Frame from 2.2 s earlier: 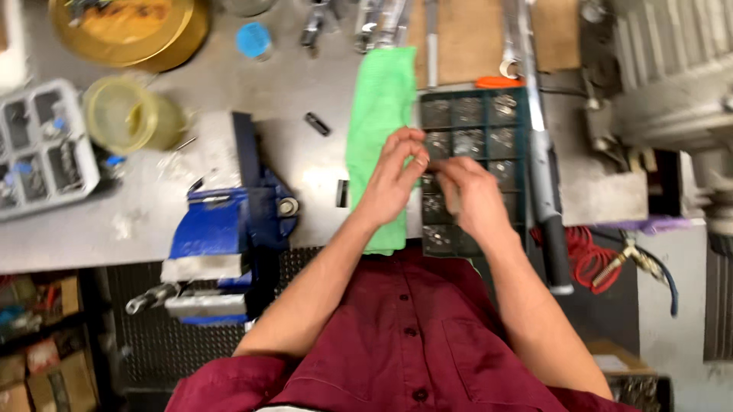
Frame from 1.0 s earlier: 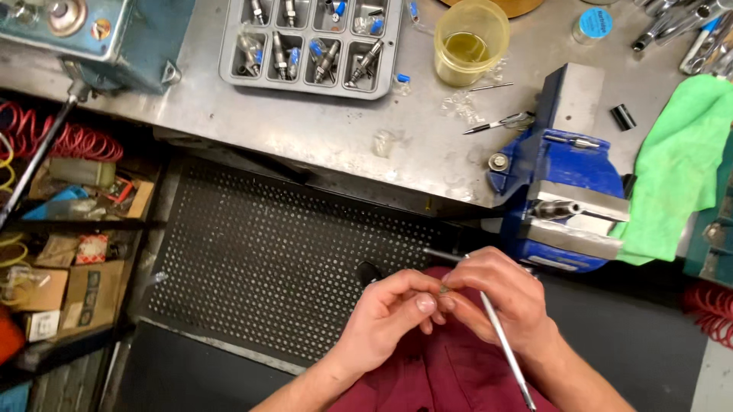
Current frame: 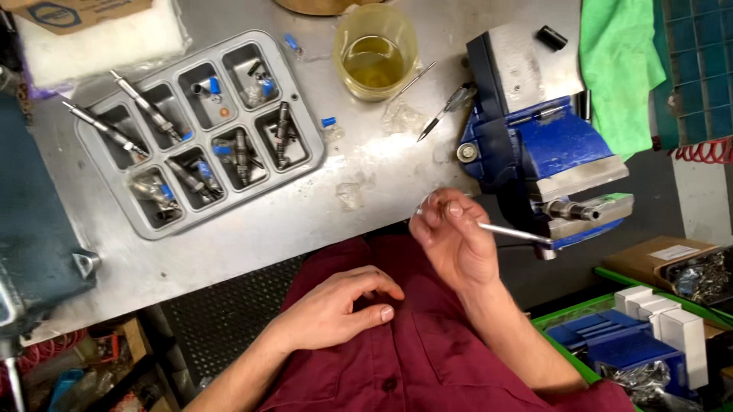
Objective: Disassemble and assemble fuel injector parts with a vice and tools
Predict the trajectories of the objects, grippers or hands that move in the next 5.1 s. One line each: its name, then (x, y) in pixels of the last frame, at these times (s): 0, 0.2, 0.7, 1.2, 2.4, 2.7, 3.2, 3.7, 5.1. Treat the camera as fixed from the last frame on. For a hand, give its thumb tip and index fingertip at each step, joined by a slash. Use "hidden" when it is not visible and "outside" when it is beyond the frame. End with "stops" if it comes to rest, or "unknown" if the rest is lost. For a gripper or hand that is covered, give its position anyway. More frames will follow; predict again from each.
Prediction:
thin metal pick-up rod: (510, 232) (452, 165) hidden hidden (266, 165) (263, 167) (267, 172) (309, 161) (542, 218)
tiny metal shim: (420, 211) hidden hidden hidden hidden hidden hidden hidden (615, 197)
left hand: (394, 310)/(401, 300) (347, 301)/(357, 291) (281, 260)/(294, 253) (282, 138)/(292, 147) (269, 162)/(278, 163) (266, 164)/(276, 165) (268, 167)/(277, 169) (327, 165)/(340, 158) (557, 215)/(560, 203)
right hand: (447, 202)/(435, 200) (405, 122)/(408, 119) (377, 43)/(382, 56) (307, 167)/(326, 169) (385, 72)/(382, 79) (387, 72)/(387, 76) (376, 56)/(383, 59) (369, 149)/(375, 134) (637, 194)/(635, 187)

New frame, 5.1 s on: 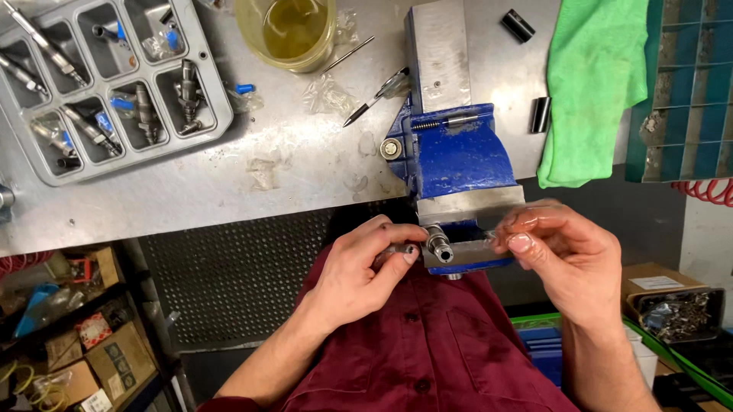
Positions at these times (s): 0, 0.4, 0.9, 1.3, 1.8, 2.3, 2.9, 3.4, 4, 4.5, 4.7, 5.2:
thin metal pick-up rod: (395, 248) (400, 240) (401, 239) (402, 224) (392, 103) (381, 132) (422, 237) (374, 191) (434, 104) (447, 199) (427, 230) (405, 113)
small coil spring: (427, 124) (427, 124) (427, 124) (427, 124) (427, 124) (433, 123) (473, 219) (453, 265) hidden hidden hidden hidden
steel injector nozzle: (460, 120) (460, 120) (460, 120) (460, 120) (460, 120) (460, 120) (460, 120) (460, 120) hidden hidden hidden (505, 224)
tiny metal shim: (491, 238) (481, 248) (459, 249) (453, 257) hidden hidden hidden hidden hidden hidden hidden hidden
left hand: (410, 248)/(422, 234) (409, 243)/(424, 230) (413, 243)/(426, 230) (411, 224)/(423, 211) (402, 107)/(406, 93) (408, 137)/(421, 128) (455, 226)/(471, 209) (391, 188)/(409, 180) (435, 118)/(468, 123) (464, 197)/(509, 205) (456, 243)/(495, 240) (414, 120)/(427, 102)
right hand: (513, 240)/(515, 231) (483, 259)/(491, 252) (462, 258)/(461, 251) (461, 262)/(458, 255) (529, 215)/(522, 210) (581, 132)/(583, 115) (473, 227)/(479, 209) (457, 271)/(458, 262) (521, 221)/(519, 204) (521, 213)/(519, 185) (497, 230)/(495, 213) (522, 236)/(510, 217)

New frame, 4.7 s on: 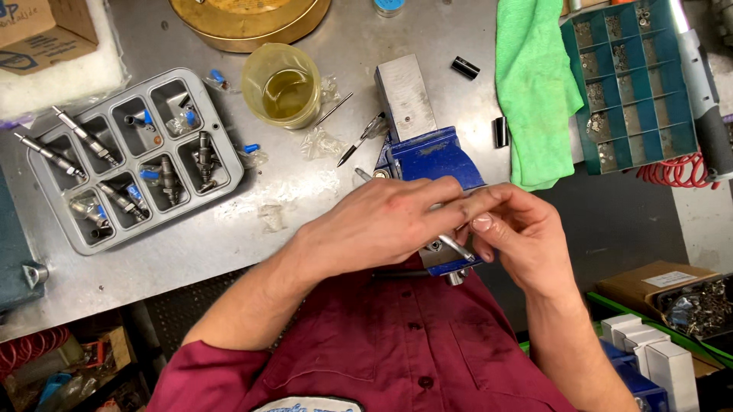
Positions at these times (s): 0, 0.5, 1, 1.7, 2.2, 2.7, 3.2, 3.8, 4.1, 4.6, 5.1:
thin metal pick-up rod: (415, 214) (386, 141) (398, 171) (420, 224) (407, 234) (412, 267) (396, 276) (305, 276) (200, 236) (181, 131) (157, 131)
steel injector nozzle: hidden (485, 217) (505, 224) (509, 214) (470, 235) (464, 239) (483, 235) (497, 230) (354, 219) (337, 169) (332, 143)
left hand: (439, 220)/(468, 212) (394, 145)/(402, 129) (411, 140)/(413, 133) (436, 243)/(434, 237) (432, 245)/(441, 233) (433, 252)/(438, 236) (432, 262)/(439, 238) (315, 260)/(317, 240) (195, 236)/(206, 218) (156, 136)/(164, 136) (147, 137)/(146, 133)
right hand: (476, 216)/(472, 203) (498, 219)/(485, 206) (517, 228)/(510, 212) (520, 219)/(513, 204) (482, 243)/(481, 227) (472, 246)/(470, 231) (485, 246)/(481, 226) (506, 245)/(509, 222) (354, 232)/(354, 217) (338, 173)/(337, 158) (331, 151)/(336, 138)

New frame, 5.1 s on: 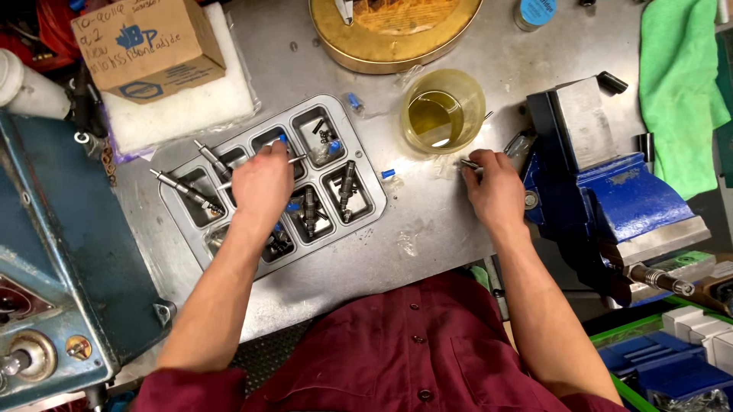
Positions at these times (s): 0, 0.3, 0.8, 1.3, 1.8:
thin metal pick-up rod: (293, 160) (335, 197) (517, 307) (689, 378) (710, 368)
small round injector spacer: hidden hidden (547, 300) (691, 358) (720, 339)
left hand: (285, 168)/(282, 163) (340, 196)/(343, 184) (549, 304)/(544, 309) (715, 361)/outside outside
right hand: (468, 173)/(475, 160) (459, 175)/(464, 160) (537, 296)/(534, 278) (671, 355)/(668, 335) (705, 332)/(689, 319)

